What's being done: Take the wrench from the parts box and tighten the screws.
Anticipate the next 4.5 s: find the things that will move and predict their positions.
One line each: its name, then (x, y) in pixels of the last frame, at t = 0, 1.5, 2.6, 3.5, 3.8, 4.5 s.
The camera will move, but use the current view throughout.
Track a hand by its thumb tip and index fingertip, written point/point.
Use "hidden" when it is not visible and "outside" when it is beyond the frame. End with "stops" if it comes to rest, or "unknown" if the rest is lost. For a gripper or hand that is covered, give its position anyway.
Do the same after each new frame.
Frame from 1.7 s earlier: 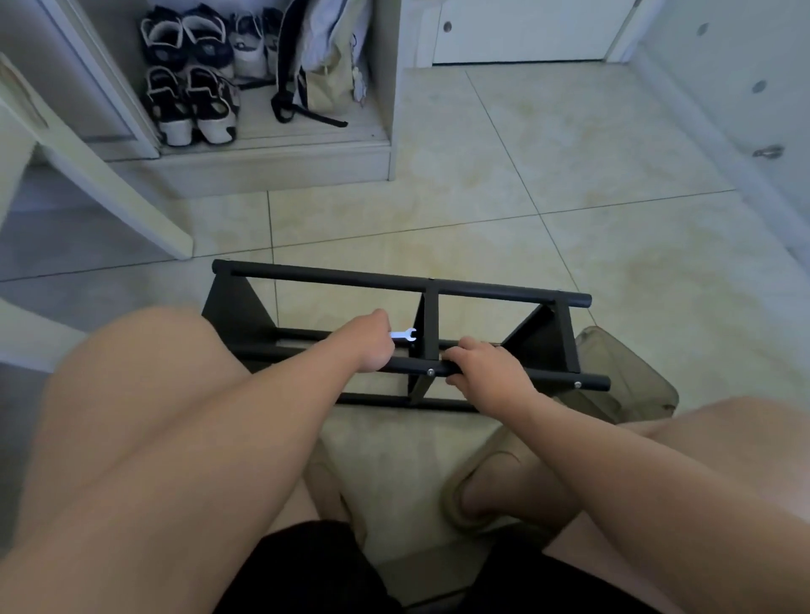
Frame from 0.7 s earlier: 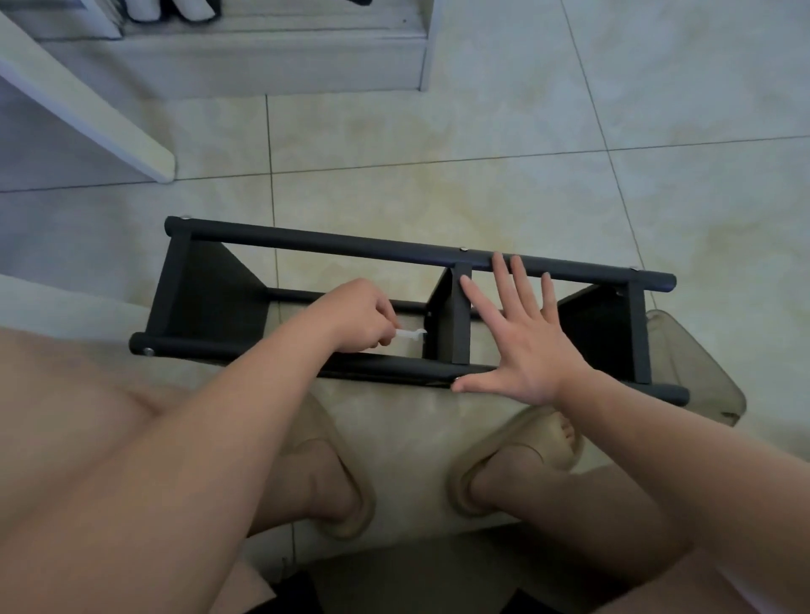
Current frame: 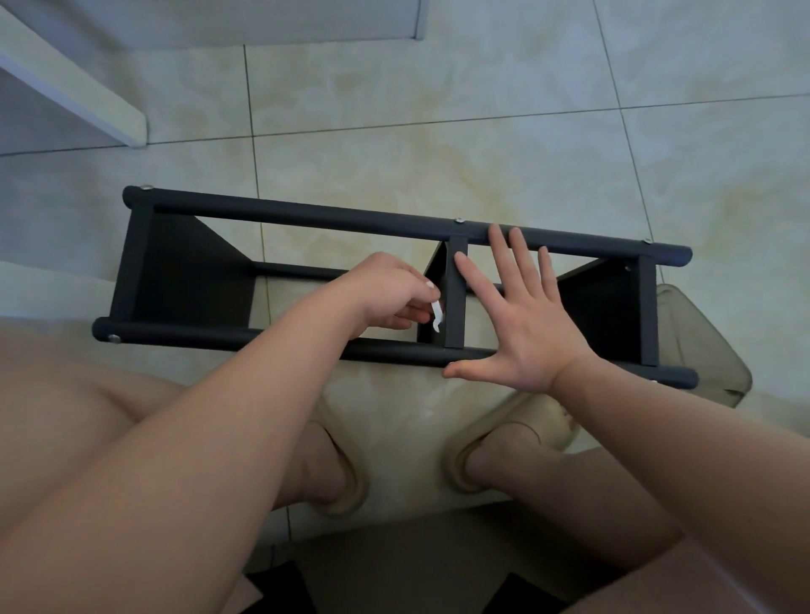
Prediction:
small silver wrench: (437, 313) (439, 304) (431, 317) (431, 323) (422, 316) (432, 290)
left hand: (436, 293)/(433, 295) (438, 290)/(439, 299) (418, 307)/(425, 319) (415, 326)/(425, 331) (408, 322)/(418, 318) (433, 277)/(431, 278)

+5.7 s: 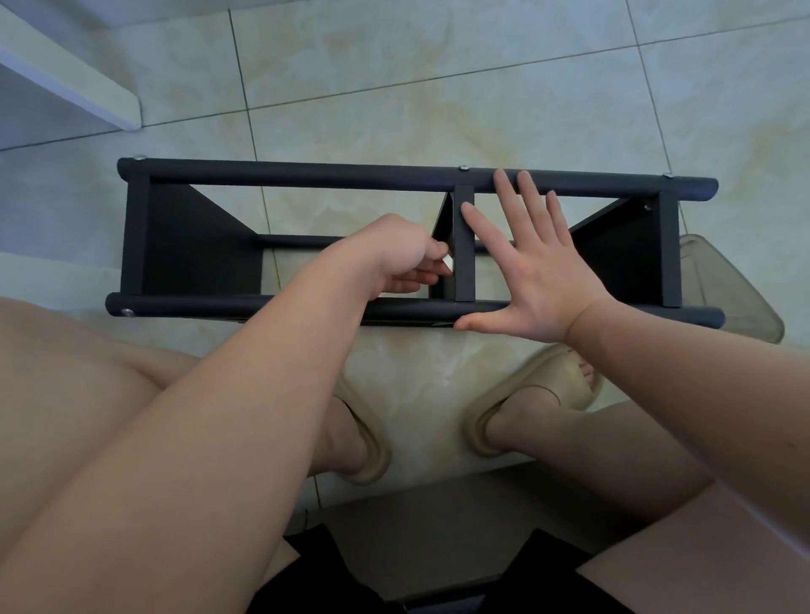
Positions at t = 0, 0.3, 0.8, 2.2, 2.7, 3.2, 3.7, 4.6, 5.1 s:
small silver wrench: (447, 262) (444, 266) (443, 272) (435, 272) (445, 263) (446, 246) (448, 253) (441, 267) (441, 277)
left hand: (441, 246)/(446, 253) (436, 250)/(441, 257) (427, 265)/(435, 271) (422, 277)/(430, 274) (446, 250)/(441, 248) (440, 231)/(443, 237) (443, 235)/(447, 244) (428, 254)/(435, 262) (424, 273)/(432, 282)

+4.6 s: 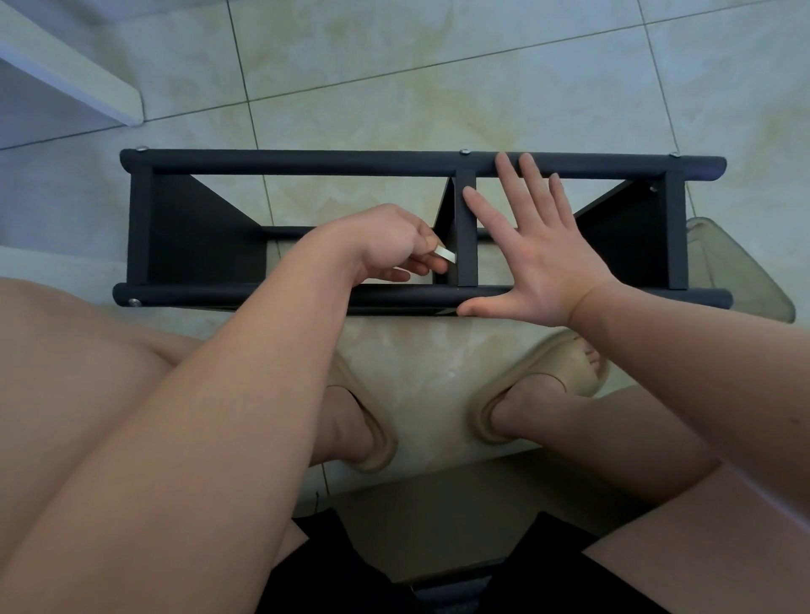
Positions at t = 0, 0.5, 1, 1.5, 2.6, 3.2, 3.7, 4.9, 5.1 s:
small silver wrench: (444, 253) (444, 263) (444, 269) (448, 257) (450, 243) (446, 251) (444, 256) (423, 239) (433, 159)
left hand: (430, 241)/(438, 249) (427, 260)/(434, 268) (424, 271)/(434, 277) (440, 252)/(445, 251) (445, 230)/(450, 237) (432, 236)/(443, 244) (422, 248)/(437, 254) (399, 231)/(400, 247) (389, 157)/(396, 175)
right hand: (454, 301)/(470, 186) (455, 301)/(471, 187) (456, 301)/(472, 187) (456, 301)/(472, 186) (455, 301)/(471, 187) (455, 301)/(471, 187) (454, 300)/(471, 188) (457, 300)/(468, 176) (478, 263)/(478, 162)

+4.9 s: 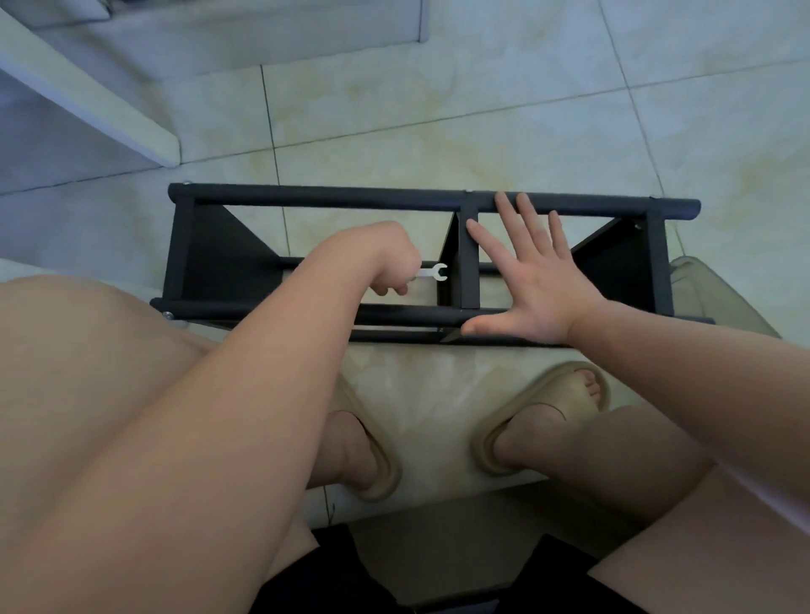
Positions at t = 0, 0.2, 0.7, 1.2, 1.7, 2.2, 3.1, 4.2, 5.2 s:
small silver wrench: (430, 272) (440, 204) (425, 184) (419, 124) (412, 213) (417, 259) (419, 257) (432, 250) (431, 260)
black three-tier shelf rack: (437, 263) (438, 267) (448, 269) (435, 217) (414, 187) (416, 218) (406, 210) stops
left hand: (409, 265)/(410, 279) (402, 202)/(408, 216) (413, 189)/(413, 214) (393, 125)/(398, 127) (389, 213)/(388, 212) (394, 259)/(388, 270) (407, 258)/(409, 256) (431, 242)/(431, 244) (428, 254)/(430, 255)
right hand: (461, 326)/(471, 218) (480, 292)/(479, 207) (533, 219)/(521, 204) (522, 156)/(520, 144) (494, 244)/(493, 235) (470, 297)/(476, 240) (429, 295)/(437, 221) stops

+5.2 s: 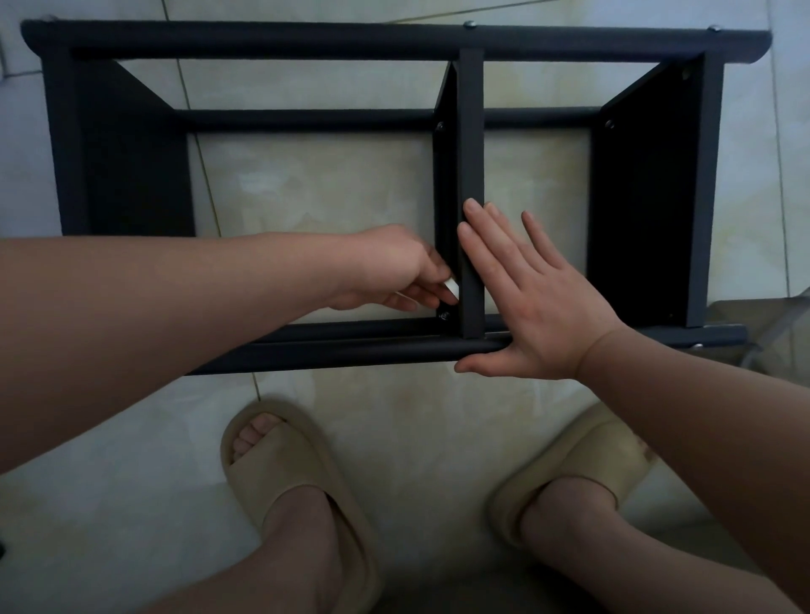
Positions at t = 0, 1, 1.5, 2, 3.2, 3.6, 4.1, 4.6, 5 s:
small silver wrench: (452, 287) (443, 307) (444, 314) (450, 295) (454, 272) (453, 284) (451, 287) (447, 295) (443, 306)
left hand: (447, 274)/(452, 282) (424, 308)/(434, 315) (425, 325)/(430, 328) (443, 286)/(450, 288) (456, 260)/(458, 266) (451, 270)/(455, 282) (447, 273)/(451, 285) (434, 285)/(439, 296) (426, 305)/(431, 314)

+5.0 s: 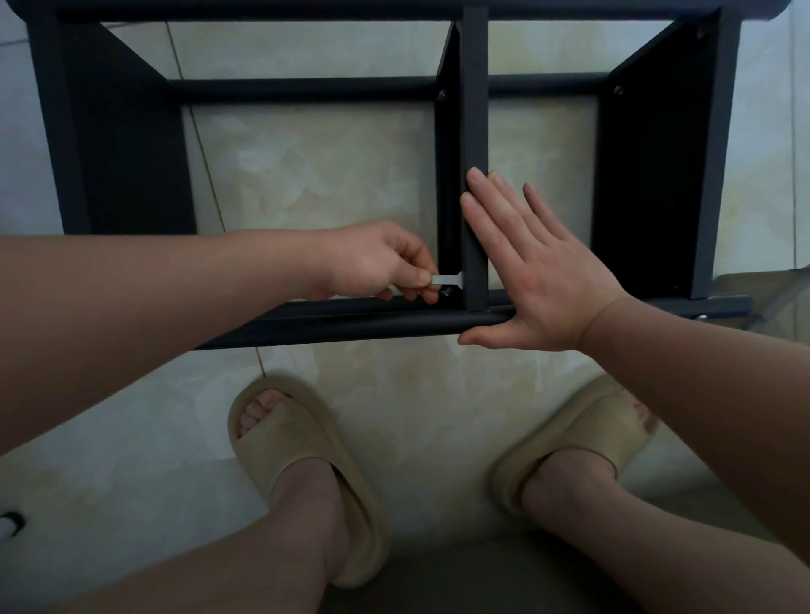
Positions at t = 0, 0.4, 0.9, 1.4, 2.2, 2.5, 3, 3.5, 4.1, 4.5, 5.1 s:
small silver wrench: (445, 280) (447, 286) (445, 289) (454, 260) (456, 239) (455, 233) (454, 246) (454, 252) (451, 266) (450, 270) (450, 284)
left hand: (428, 279)/(434, 288) (428, 295)/(434, 301) (426, 296)/(428, 302) (447, 253)/(455, 253) (456, 220)/(461, 226) (450, 216)/(457, 223) (448, 230)/(455, 243) (445, 235)/(454, 247) (438, 254)/(448, 262) (435, 257)/(445, 269) (434, 284)/(441, 293)

